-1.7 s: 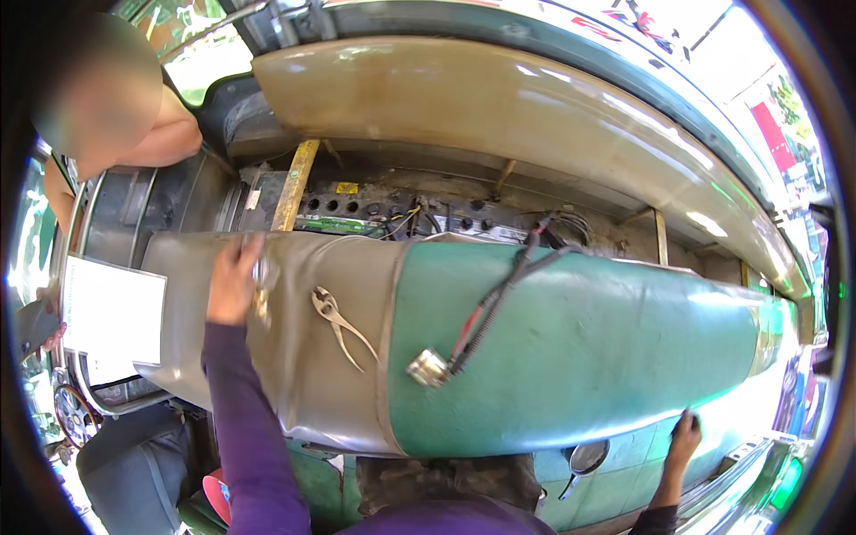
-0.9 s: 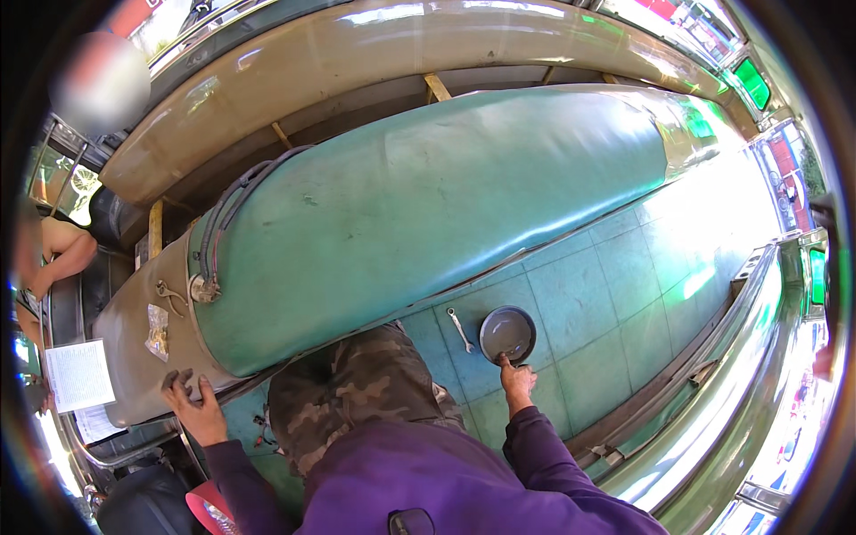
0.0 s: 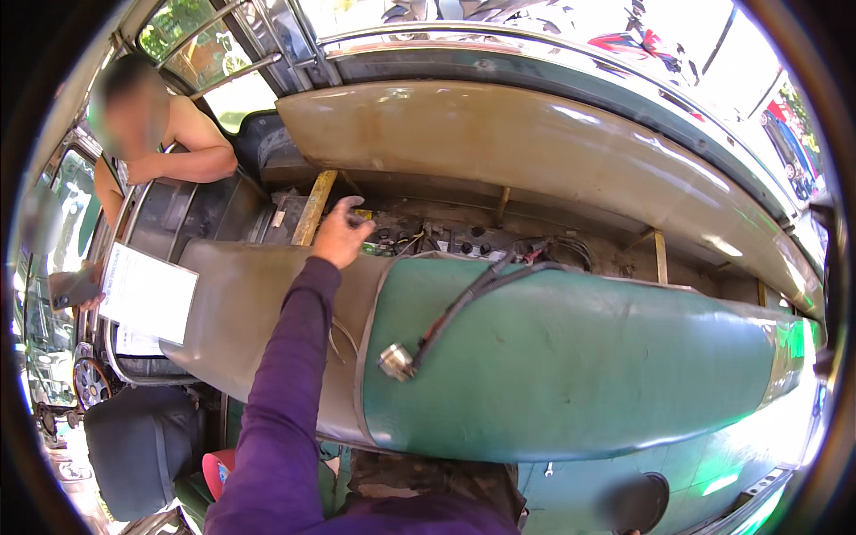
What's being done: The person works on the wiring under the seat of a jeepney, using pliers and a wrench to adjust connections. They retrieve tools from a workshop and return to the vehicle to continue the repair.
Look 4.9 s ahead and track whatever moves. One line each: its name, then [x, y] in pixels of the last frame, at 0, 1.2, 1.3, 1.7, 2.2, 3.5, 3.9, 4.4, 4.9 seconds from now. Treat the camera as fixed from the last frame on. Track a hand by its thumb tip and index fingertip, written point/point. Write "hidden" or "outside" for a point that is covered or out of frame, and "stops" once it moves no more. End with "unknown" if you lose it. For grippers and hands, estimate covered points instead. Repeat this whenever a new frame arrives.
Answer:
black plastic water dipper: [639, 503] [447, 224] [449, 227] [455, 224] [453, 229] [463, 225] [458, 224] stops
left hand: [371, 223]/[360, 203] [411, 233]/[413, 228] [411, 233]/[412, 230] [412, 233]/[410, 230] [409, 234]/[406, 235] [407, 238]/[405, 240] [413, 237]/[407, 241] [412, 235]/[406, 229] [361, 239]/[352, 227]
right hand: outside/[629, 533] [473, 230]/[496, 239] [473, 233]/[496, 242] [478, 232]/[501, 243] [473, 233]/[495, 246] [482, 228]/[501, 246] [478, 227]/[496, 240] [473, 228]/[492, 239] [477, 226]/[497, 231]

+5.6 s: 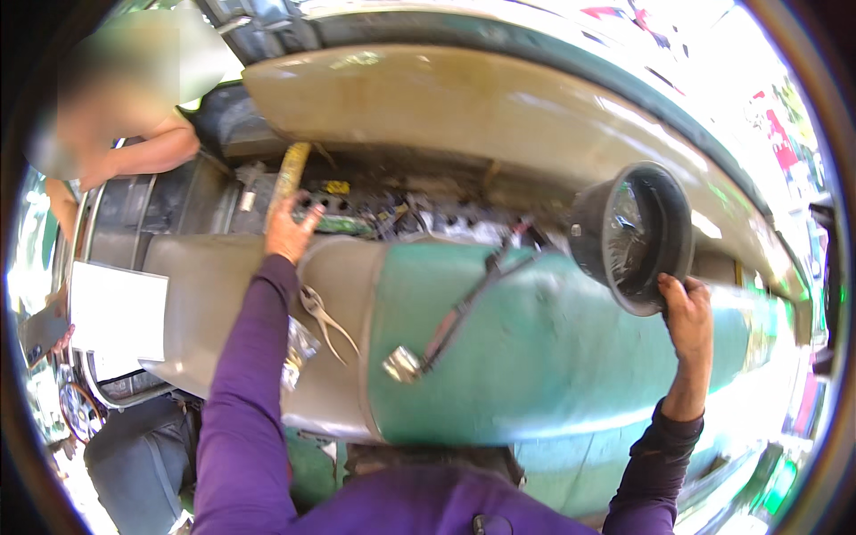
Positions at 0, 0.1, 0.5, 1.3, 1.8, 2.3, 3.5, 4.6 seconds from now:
black plastic water dipper: [635, 238] [674, 314] [629, 466] [566, 439] [562, 463] [562, 463] hidden hidden
metal slip-joint pliers: [325, 321] [325, 321] [325, 321] [325, 321] [325, 321] [339, 303] [412, 198] [415, 193]
left hand: [323, 208]/[307, 195] [316, 213]/[303, 194] [249, 322]/[236, 301] [286, 378]/[266, 358] [283, 253]/[270, 230] [341, 178]/[336, 170] [346, 194]/[336, 189] [345, 175]/[334, 169]
right hand: [664, 286]/[663, 287] [689, 359]/[689, 353] [628, 491]/[622, 502] [575, 459]/[567, 464] [400, 375]/[395, 367] [366, 319]/[362, 313] [432, 215]/[429, 207] [433, 193]/[422, 181]

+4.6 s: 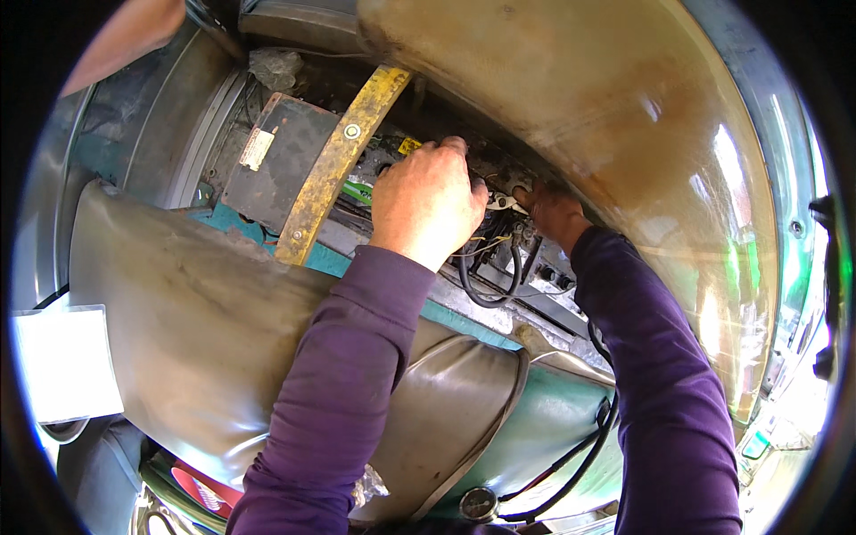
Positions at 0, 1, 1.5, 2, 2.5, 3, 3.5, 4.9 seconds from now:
left hand: [475, 185]/[451, 153] [472, 125]/[458, 109] [475, 121]/[464, 108] [475, 117]/[462, 102] [460, 109]/[447, 93] [462, 106]/[451, 92] [463, 106]/[451, 92] [468, 98]/[456, 87]
right hand: [534, 214]/[524, 185] [429, 219]/[447, 218] [516, 204]/[530, 189] [528, 236]/[525, 207] [419, 209]/[438, 213] [523, 226]/[525, 205] [480, 240]/[494, 237] [503, 244]/[509, 217]

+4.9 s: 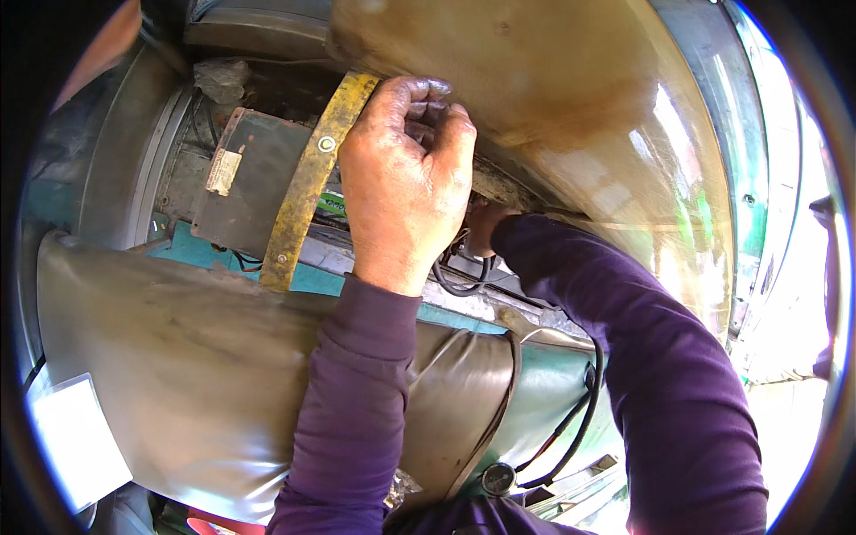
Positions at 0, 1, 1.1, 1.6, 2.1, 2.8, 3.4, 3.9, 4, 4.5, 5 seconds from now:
metal slip-joint pliers: hidden [477, 194] [476, 195] [473, 200] [471, 204] hidden hidden hidden hidden [480, 192] [578, 473]
left hand: [459, 111]/[445, 99] [458, 115]/[446, 103] [457, 114]/[444, 102] [461, 114]/[447, 101] [455, 109]/[444, 99] [456, 106]/[440, 92] [457, 109]/[443, 96] [449, 109]/[437, 98] [450, 109]/[438, 97] [441, 101]/[429, 90] [413, 149]/[409, 123]
right hand: [467, 233]/[467, 206] [486, 192]/[484, 179] [487, 199]/[484, 187] [414, 222]/[426, 233] [480, 205]/[486, 203] [444, 230]/[446, 224] [480, 202]/[487, 193] [386, 207]/[391, 222] [403, 230]/[416, 233] [509, 233]/[508, 188] [569, 481]/[575, 477]

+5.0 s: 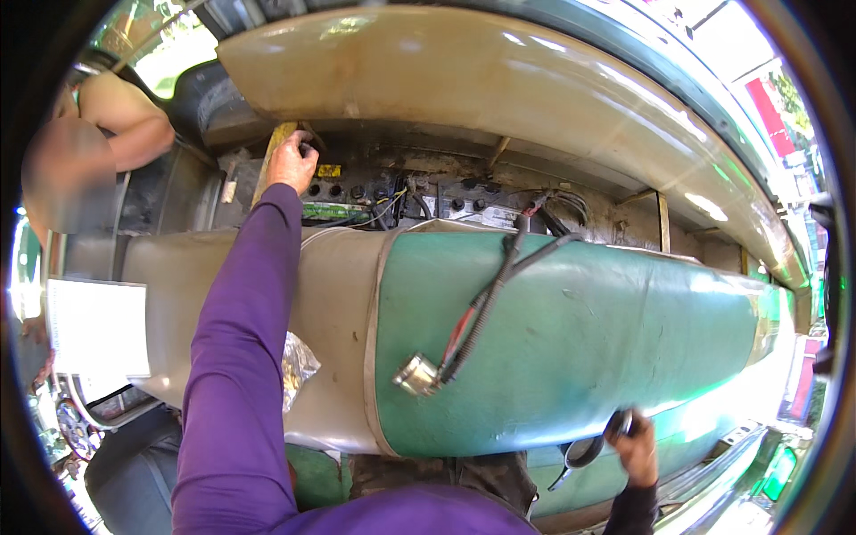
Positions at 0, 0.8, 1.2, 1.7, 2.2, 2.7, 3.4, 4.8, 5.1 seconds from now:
black plastic water dipper: [583, 451] [583, 451] [581, 438] [654, 456] [586, 205] [428, 169] [448, 162] [432, 163] [440, 149]
metal slip-joint pliers: [618, 425] [529, 438] stops
left hand: [311, 147]/[308, 137] [332, 428]/[327, 412] [385, 411]/[381, 396] [345, 205]/[339, 184] [365, 185]/[360, 170] [389, 181]/[387, 173] [383, 184]/[375, 175] [351, 193]/[341, 171] [331, 192]/[321, 187]
right hand: [604, 437]/[615, 431] [547, 446]/[563, 442] [565, 447]/[556, 459] [645, 487]/[635, 504] [618, 268]/[619, 285] [458, 190]/[497, 198] [473, 190]/[502, 204] [464, 195]/[478, 194] [487, 192]/[495, 181]

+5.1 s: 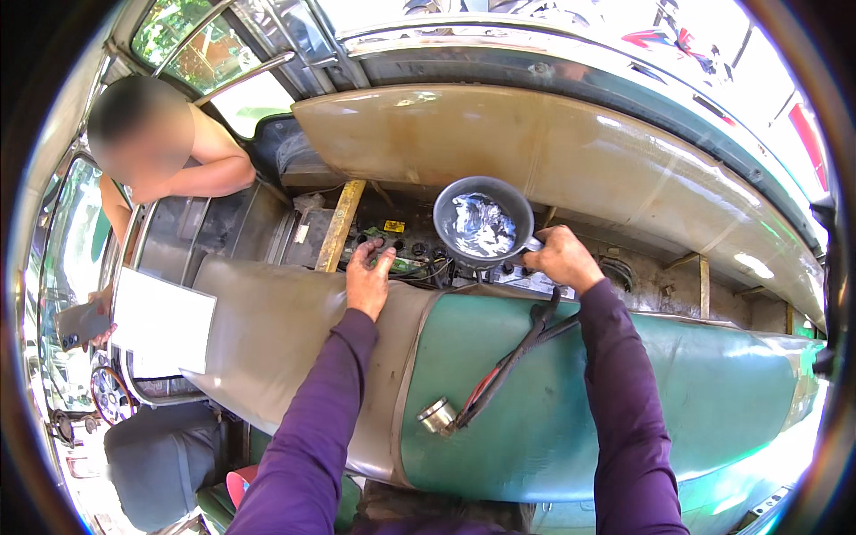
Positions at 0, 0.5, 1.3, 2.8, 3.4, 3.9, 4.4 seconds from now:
black plastic water dipper: [483, 221] [721, 429] [608, 498] [607, 520] stops
clear plastic bag of brass terminals: [337, 395] [337, 395] [337, 395] outside outside outside [463, 534]
left hand: [391, 249]/[383, 243] [370, 277]/[353, 252] [317, 463]/[299, 447] [483, 531]/[481, 524] [476, 512]/[479, 506] [468, 491]/[474, 495] [467, 494]/[473, 502]
right hand: [526, 260]/[536, 249] [708, 493]/[710, 491] [582, 522]/[582, 523] outside/[497, 523] [482, 514]/[490, 510] [459, 515]/[467, 511] [488, 533]/[495, 528]

